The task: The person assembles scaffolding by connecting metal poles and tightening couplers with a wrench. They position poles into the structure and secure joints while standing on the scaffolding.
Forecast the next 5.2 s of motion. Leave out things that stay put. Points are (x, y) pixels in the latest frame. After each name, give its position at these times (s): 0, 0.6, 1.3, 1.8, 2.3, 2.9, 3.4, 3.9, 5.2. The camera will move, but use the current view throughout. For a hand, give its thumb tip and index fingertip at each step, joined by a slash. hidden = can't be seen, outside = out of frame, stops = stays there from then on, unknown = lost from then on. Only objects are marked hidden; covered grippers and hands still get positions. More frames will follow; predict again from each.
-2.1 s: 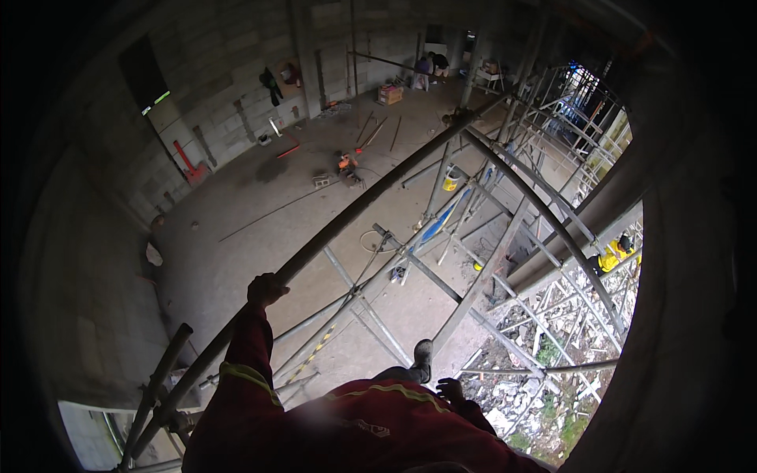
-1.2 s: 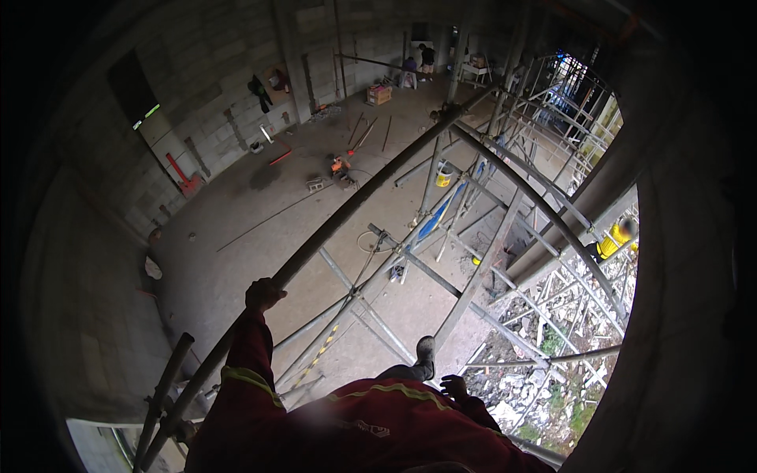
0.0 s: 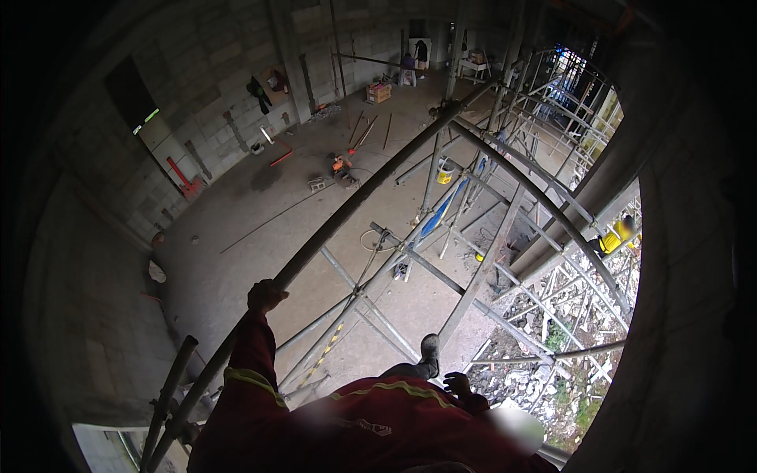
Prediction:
left hand: (287, 296)/(276, 290) (286, 296)/(275, 290) (278, 295)/(269, 291) (279, 298)/(269, 294) (272, 297)/(263, 294) (282, 288)/(264, 272) (363, 208)/(352, 197) (362, 208)/(351, 200) (395, 170)/(388, 162)
right hand: (445, 381)/(443, 376) (445, 380)/(443, 376) (440, 383)/(439, 380) (444, 387)/(443, 383) (449, 389)/(449, 386) (512, 325)/(514, 319) (558, 266)/(566, 259) (561, 236)/(570, 220) (550, 233)/(553, 234)

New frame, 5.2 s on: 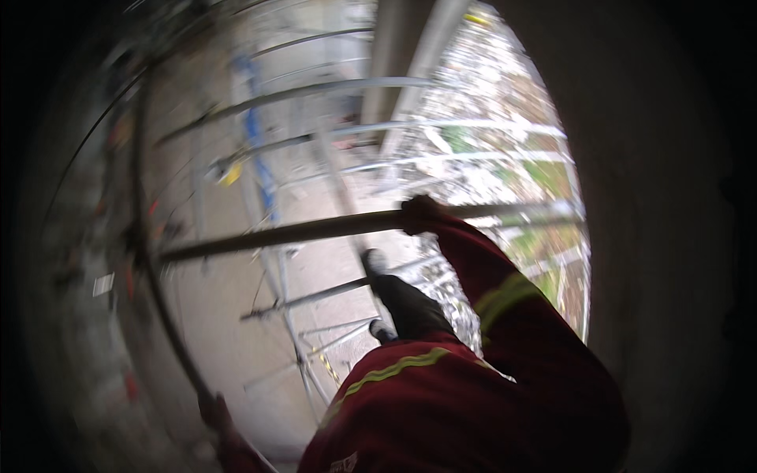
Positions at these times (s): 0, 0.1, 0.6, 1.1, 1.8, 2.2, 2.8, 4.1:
left hand: (218, 391)/(204, 388) (217, 389)/(203, 388) (220, 392)/(206, 394) (218, 401)/(202, 404) (220, 397)/(208, 400) (222, 393)/(212, 399) (223, 390)/(212, 394) (229, 390)/(221, 399)
right hand: (408, 228)/(411, 220) (410, 228)/(413, 217) (409, 228)/(413, 213) (409, 226)/(411, 213) (408, 226)/(412, 209) (408, 221)/(410, 206) (405, 220)/(407, 204) (231, 219)/(223, 204)

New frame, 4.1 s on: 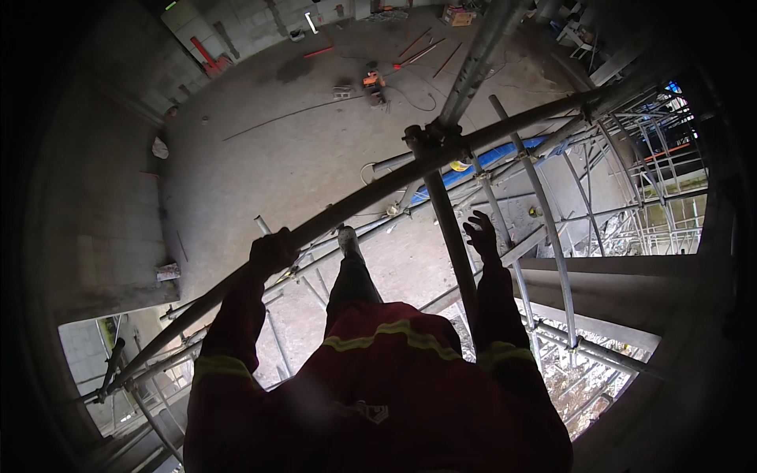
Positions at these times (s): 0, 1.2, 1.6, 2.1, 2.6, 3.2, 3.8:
scaffold wrench with pointed handle: hidden hidden (455, 197) (469, 191) (445, 187) (408, 165) (358, 138)
left hand: (297, 249)/(284, 240) (401, 170)/(402, 137) (415, 167)/(414, 146) (423, 195)/(414, 177) (419, 193)/(404, 180) (418, 155)/(407, 146) (315, 125)/(313, 137)
right hand: (463, 227)/(473, 214) (448, 181)/(454, 177) (453, 202)/(458, 207) (467, 196)/(462, 193) (450, 193)/(451, 195) (438, 190)/(445, 190) (435, 173)/(431, 176)

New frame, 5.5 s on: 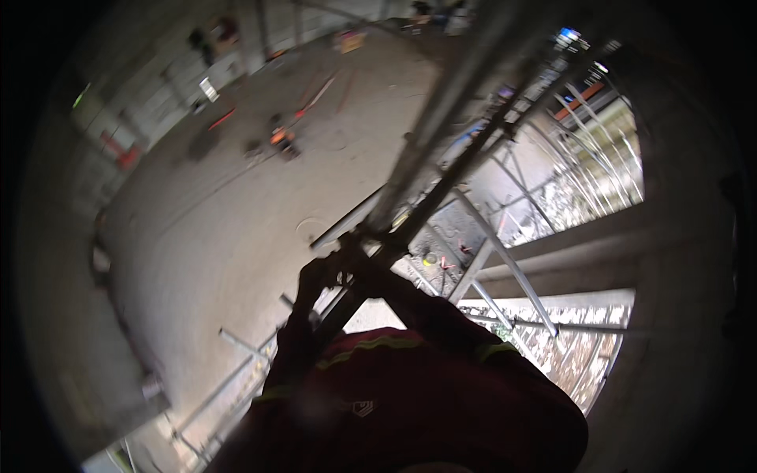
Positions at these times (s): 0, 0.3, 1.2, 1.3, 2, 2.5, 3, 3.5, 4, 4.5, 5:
scaffold wrench with pointed handle: hidden (328, 262) (336, 268) (339, 269) (340, 244) (341, 226) hidden hidden hidden hidden (349, 259)
left hand: (334, 268)/(336, 263) (314, 251)/(317, 247) (310, 262)/(314, 256) (311, 257)/(315, 250) (324, 270)/(329, 261) (336, 254)/(343, 252) (335, 255)/(341, 255) (335, 260)/(341, 261) (329, 265)/(335, 259) (331, 256)/(338, 259) (331, 256)/(336, 259)
right hand: (334, 270)/(331, 265) (328, 294)/(327, 282) (359, 276)/(353, 267) (355, 282)/(354, 273) (381, 299)/(378, 291) (311, 188)/(305, 194) (373, 282)/(372, 288) (360, 264)/(359, 277) (273, 179)/(276, 183) (288, 192)/(294, 197) (341, 267)/(345, 267)

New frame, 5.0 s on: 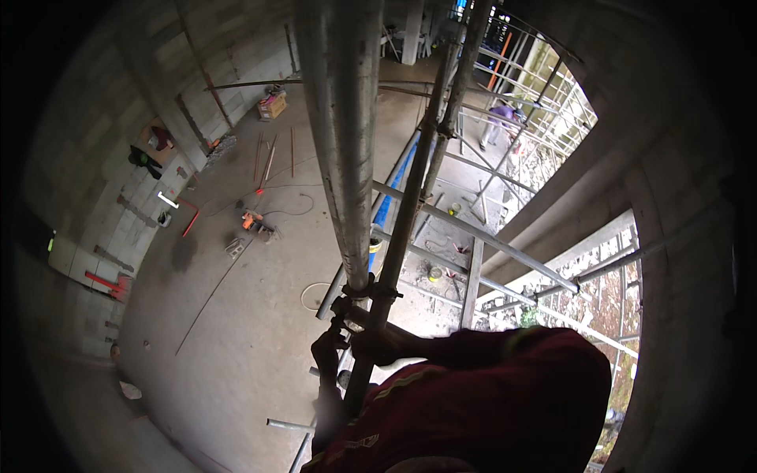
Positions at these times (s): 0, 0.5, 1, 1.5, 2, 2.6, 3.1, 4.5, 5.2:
scaffold wrench with pointed handle: (348, 331) (351, 332) (327, 320) (304, 308) (284, 296) (292, 298) hidden hidden hidden
left hand: (333, 332)/(339, 331) (333, 329)/(341, 332) (333, 333)/(334, 329) (332, 330)/(337, 327) (329, 328)/(338, 329) (328, 327)/(335, 328) (333, 331)/(334, 324) (323, 336)/(334, 343) (321, 341)/(330, 347)
right hand: (341, 347)/(345, 345) (350, 353)/(346, 350) (337, 350)/(334, 348) (281, 317)/(278, 314) (255, 281)/(249, 279) (256, 278)/(249, 279) (326, 332)/(316, 326) (337, 339)/(326, 326) (322, 341)/(315, 339)

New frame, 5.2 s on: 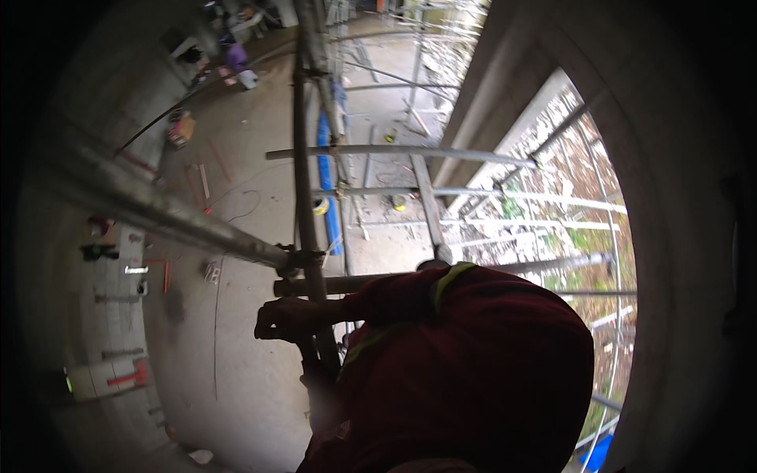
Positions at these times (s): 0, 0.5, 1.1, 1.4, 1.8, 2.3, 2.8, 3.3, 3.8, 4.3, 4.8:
scaffold wrench with pointed handle: hidden hidden (320, 298) (252, 299) (277, 303) (313, 309) (273, 311) (240, 312) (242, 312) (244, 312) (251, 317)
left hand: (287, 328)/(299, 329) (294, 303)/(304, 304) (301, 304)/(308, 305) (296, 307)/(306, 304) (296, 303)/(309, 298) (305, 305)/(299, 296) (296, 308)/(300, 305) (299, 308)/(310, 303) (288, 308)/(306, 309) (276, 304)/(274, 301) (269, 314)/(271, 316)
right hand: (263, 336)/(257, 338) (285, 321)/(278, 319) (323, 334)/(309, 330) (218, 303)/(215, 301) (282, 325)/(260, 321) (315, 331)/(294, 319) (257, 304)/(244, 301) (210, 318)/(212, 317) (248, 325)/(236, 318) (270, 314)/(251, 302) (453, 272)/(456, 270)

